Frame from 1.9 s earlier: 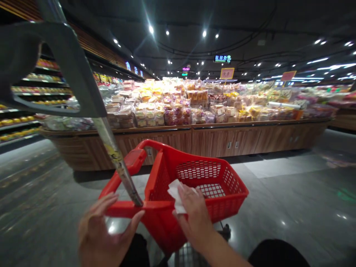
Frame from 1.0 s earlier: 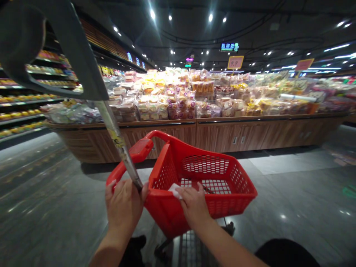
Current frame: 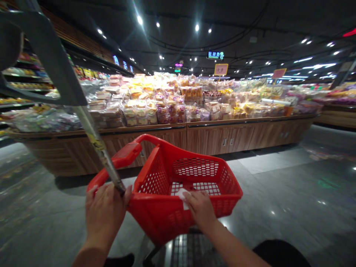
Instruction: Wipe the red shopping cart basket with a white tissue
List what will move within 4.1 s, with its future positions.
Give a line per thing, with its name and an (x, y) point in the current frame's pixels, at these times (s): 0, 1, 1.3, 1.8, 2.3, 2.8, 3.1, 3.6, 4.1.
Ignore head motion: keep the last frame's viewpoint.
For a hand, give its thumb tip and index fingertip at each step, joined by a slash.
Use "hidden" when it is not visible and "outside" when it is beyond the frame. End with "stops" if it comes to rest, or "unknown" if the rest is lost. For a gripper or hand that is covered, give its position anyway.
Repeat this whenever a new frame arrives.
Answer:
red shopping cart: (172, 188) (172, 190) (171, 189) (171, 186) (170, 185) (170, 185) (169, 184) (169, 182) (166, 180)
white tissue: (183, 197) (199, 196) (198, 195) (182, 195) (180, 196) (203, 200) (202, 201) (200, 206) (207, 206)
left hand: (129, 189)/(123, 191) (131, 196)/(124, 189) (166, 196)/(166, 193) (161, 192)/(159, 194) (161, 192)/(156, 191) (159, 189)/(154, 188) (156, 189)/(150, 187) (182, 196)/(183, 195) (178, 191)/(177, 197)
right hand: (187, 199)/(182, 194) (204, 196)/(199, 192) (204, 195)/(199, 192) (185, 197)/(182, 192) (184, 196)/(181, 192) (205, 198)/(201, 194) (206, 201)/(200, 197) (203, 202)/(197, 200) (213, 215)/(206, 208)

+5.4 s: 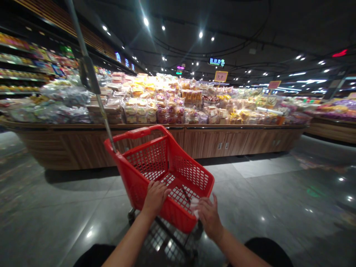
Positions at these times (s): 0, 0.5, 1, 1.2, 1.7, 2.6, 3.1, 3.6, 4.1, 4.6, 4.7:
red shopping cart: (162, 177) (162, 176) (163, 177) (164, 178) (166, 177) (166, 181) (165, 179) (169, 180) (172, 181) stops
white tissue: (194, 206) (204, 189) (203, 191) (203, 191) (191, 201) (192, 206) (172, 215) (181, 207) (188, 190) (184, 195) (186, 190)
left hand: (169, 189)/(168, 193) (170, 189)/(167, 194) (167, 189)/(165, 194) (166, 189)/(163, 193) (170, 202)/(170, 205) (162, 216)/(158, 226) (170, 212)/(168, 220) (164, 210)/(161, 218) (159, 211)/(157, 219) (155, 211)/(154, 219) (155, 210)/(154, 219)
right hand: (199, 209)/(192, 207) (207, 195)/(202, 192) (204, 199)/(199, 193) (205, 194)/(200, 190) (192, 204)/(187, 198) (192, 210)/(188, 205) (175, 222)/(170, 213) (183, 212)/(176, 209) (189, 195)/(183, 191) (186, 202)/(180, 196) (188, 195)/(183, 191)

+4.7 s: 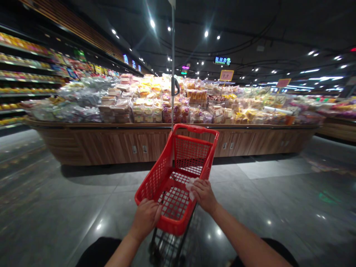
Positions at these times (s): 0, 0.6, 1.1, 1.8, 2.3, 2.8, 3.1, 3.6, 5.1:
red shopping cart: (177, 179) (175, 179) (175, 180) (175, 179) (174, 181) (174, 185) (176, 187) (177, 185) (175, 183)
white tissue: (191, 188) (194, 174) (192, 177) (180, 193) (173, 196) (183, 187) (201, 174) (147, 213) (206, 168)
left hand: (161, 205)/(160, 213) (155, 207)/(154, 214) (157, 207)/(155, 215) (167, 218)/(166, 224) (149, 222)/(152, 226) (135, 225)/(141, 224) (134, 225)/(138, 226) (138, 219)/(142, 224) (156, 205)/(150, 208)
right hand: (193, 192)/(187, 188) (195, 181)/(191, 178) (192, 187)/(188, 183) (184, 198)/(178, 192) (177, 203)/(171, 195) (186, 196)/(181, 189) (201, 186)/(195, 178) (146, 228)/(142, 218) (205, 176)/(200, 170)

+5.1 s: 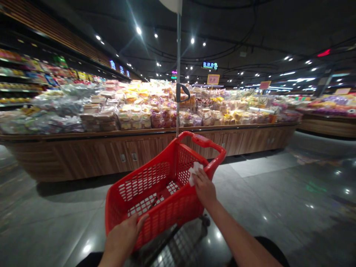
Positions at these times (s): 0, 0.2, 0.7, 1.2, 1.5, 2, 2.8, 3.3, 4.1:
red shopping cart: (164, 191) (162, 191) (156, 194) (156, 192) (155, 192) (155, 191) (155, 190) (153, 190) (152, 191)
white tissue: (195, 172) (194, 170) (204, 162) (199, 167) (209, 164) (212, 166) (201, 174) (199, 175) (204, 173)
left hand: (144, 217)/(138, 221) (139, 217)/(133, 222) (126, 217)/(124, 220) (164, 191)/(161, 198) (165, 194)/(158, 201) (162, 194)/(155, 199) (158, 193)/(152, 198) (155, 193)/(148, 198) (152, 193)/(146, 199)
right hand: (194, 180)/(190, 174) (195, 180)/(190, 175) (205, 173)/(200, 167) (205, 176)/(198, 171) (215, 169)/(208, 165) (213, 168)/(214, 165) (205, 179)/(202, 173) (202, 184)/(200, 175) (208, 175)/(203, 170)

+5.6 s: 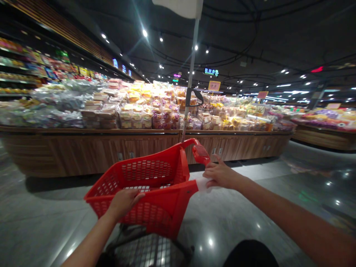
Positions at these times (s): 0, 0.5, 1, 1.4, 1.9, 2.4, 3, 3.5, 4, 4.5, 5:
red shopping cart: (150, 191) (152, 189) (153, 185) (154, 184) (152, 185) (154, 184) (156, 184) (156, 185) (155, 182) stops
white tissue: (204, 183) (185, 188) (190, 185) (166, 193) (169, 198) (187, 188) (169, 206) (167, 197) (178, 179) stops
left hand: (144, 193)/(138, 199) (173, 183)/(173, 186) (157, 181)/(159, 190) (155, 181)/(159, 187) (153, 182)/(156, 192) (149, 183)/(153, 191) (143, 184)/(147, 193) (144, 184)/(148, 192) (169, 193)/(168, 193) (182, 192)/(175, 201) (179, 192)/(172, 203)
right hand: (204, 187)/(203, 181) (187, 191)/(189, 185) (193, 192)/(186, 180) (167, 197)/(174, 191) (171, 204)/(177, 195) (185, 193)/(180, 185) (174, 208)/(168, 196) (177, 202)/(168, 194) (185, 187)/(179, 179) (181, 177)/(178, 177) (178, 174)/(181, 176)

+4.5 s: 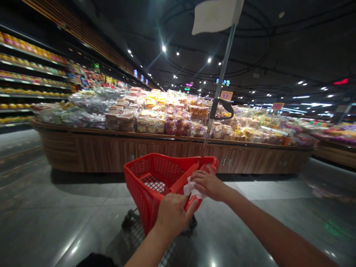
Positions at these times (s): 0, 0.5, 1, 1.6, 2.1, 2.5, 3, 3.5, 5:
white tissue: (192, 188) (189, 189) (206, 167) (195, 179) (205, 174) (211, 170) (206, 169) (205, 171) (199, 185)
left hand: (195, 201)/(187, 209) (192, 201)/(184, 211) (187, 201)/(180, 212) (187, 200)/(179, 209) (186, 201)/(179, 209) (187, 202)/(180, 209) (182, 202)/(174, 212) (172, 204)/(165, 214) (171, 194)/(157, 192)
right hand: (194, 185)/(190, 185) (190, 181)/(192, 185) (204, 164)/(206, 170) (201, 193)/(197, 180) unknown

